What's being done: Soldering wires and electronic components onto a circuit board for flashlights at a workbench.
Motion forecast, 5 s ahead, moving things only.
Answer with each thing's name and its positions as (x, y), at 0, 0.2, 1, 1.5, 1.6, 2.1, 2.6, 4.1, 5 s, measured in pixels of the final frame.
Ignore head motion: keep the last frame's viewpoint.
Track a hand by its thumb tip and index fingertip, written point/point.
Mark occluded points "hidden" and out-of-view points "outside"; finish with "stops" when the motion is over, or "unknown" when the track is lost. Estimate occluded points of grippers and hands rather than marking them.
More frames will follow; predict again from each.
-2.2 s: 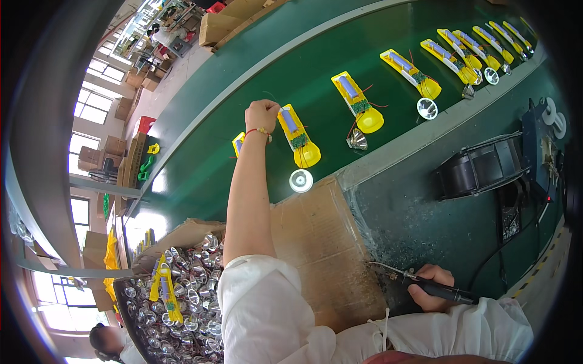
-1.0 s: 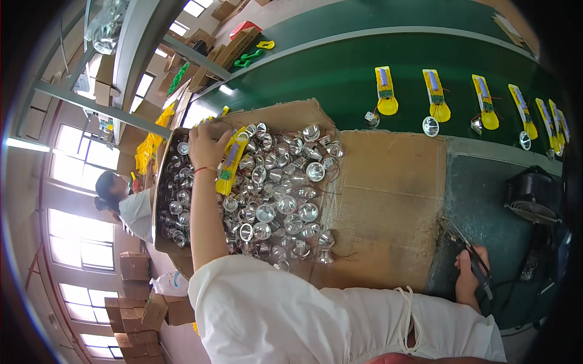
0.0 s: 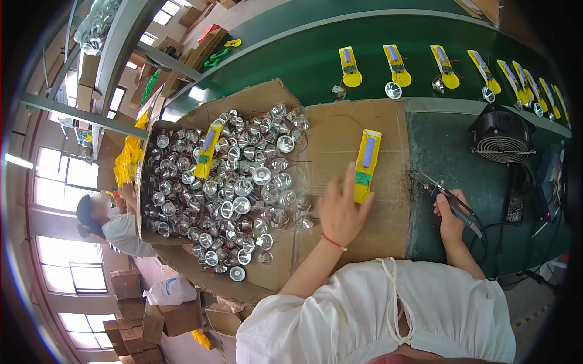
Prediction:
black soldering iron: (457, 207) (461, 211) (428, 223) (422, 216) (420, 214) (421, 210) (418, 213) (428, 215) (418, 223)
silver reflector cup with wires: hidden (296, 140) (342, 209) (351, 211) (352, 210) (351, 212) (351, 211) hidden (346, 215)
left hand: (359, 187)/(346, 162) (307, 146)/(307, 134) (337, 191)/(336, 186) (350, 189)/(347, 191) (352, 188)/(349, 191) (352, 187)/(349, 191) (352, 186)/(347, 191) (354, 195)/(351, 192) (355, 192)/(353, 192)
right hand: (441, 193)/(441, 195) (441, 194)/(442, 195) (407, 213)/(414, 211) (399, 205)/(405, 203) (396, 202)/(403, 201) (401, 199)/(405, 199) (397, 202)/(402, 200) (410, 204)/(414, 203) (394, 211)/(400, 207)

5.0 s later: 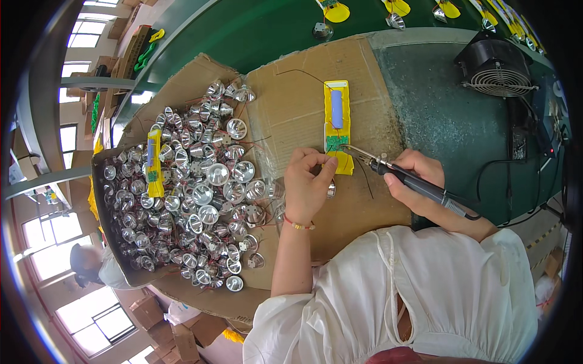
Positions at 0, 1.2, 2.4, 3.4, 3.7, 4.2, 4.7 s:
black soldering iron: (421, 186) (420, 175) (420, 170) (452, 163) (460, 167) (459, 162) (464, 170)
yellow flashlight housing with battery and circuit board: (337, 126) (337, 126) (337, 126) (307, 58) (303, 19) stops
yellow flashlight housing with battery and circuit board: (154, 163) (154, 163) (154, 163) (154, 163) (154, 163) (203, 126) (344, 144)
silver reflector cup with wires: (330, 189) (330, 190) (331, 189) (314, 108) (296, 50) stops
left hand: (333, 160)/(331, 159) (335, 158)/(331, 159) (335, 158)/(331, 159) (301, 84)/(300, 88) (181, 58)/(178, 70) (211, 97)/(200, 101) (263, 129)/(252, 125)
right hand: (389, 176)/(395, 169) (394, 167)/(400, 163) (391, 163)/(395, 158) (432, 154)/(435, 153) (440, 154)/(442, 151) (440, 149)/(441, 146) (442, 157)/(442, 152)

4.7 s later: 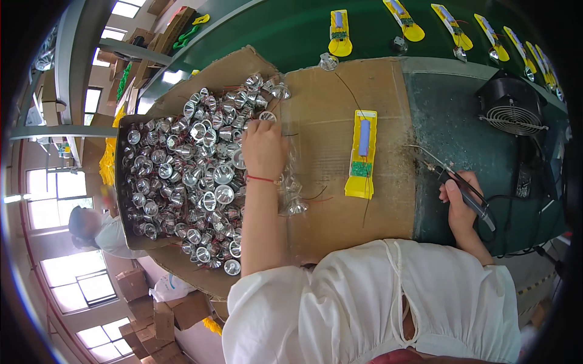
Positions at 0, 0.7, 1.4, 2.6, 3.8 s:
black soldering iron: (467, 196) (438, 211) (429, 211) (426, 204) (458, 194)
yellow flashlight housing with battery and circuit board: (363, 154) (363, 154) (363, 154) (363, 154) (345, 107)
silver reflector cup with wires: hidden (340, 207) hidden (347, 206) (363, 155)
left hand: (289, 128)/(280, 123) (346, 182)/(344, 182) (351, 178)/(345, 180) (351, 181)/(351, 183) (332, 131)/(333, 135)
right hand: (449, 180)/(450, 176) (416, 204)/(421, 199) (405, 202)/(411, 198) (403, 194)/(408, 192) (442, 179)/(444, 181)

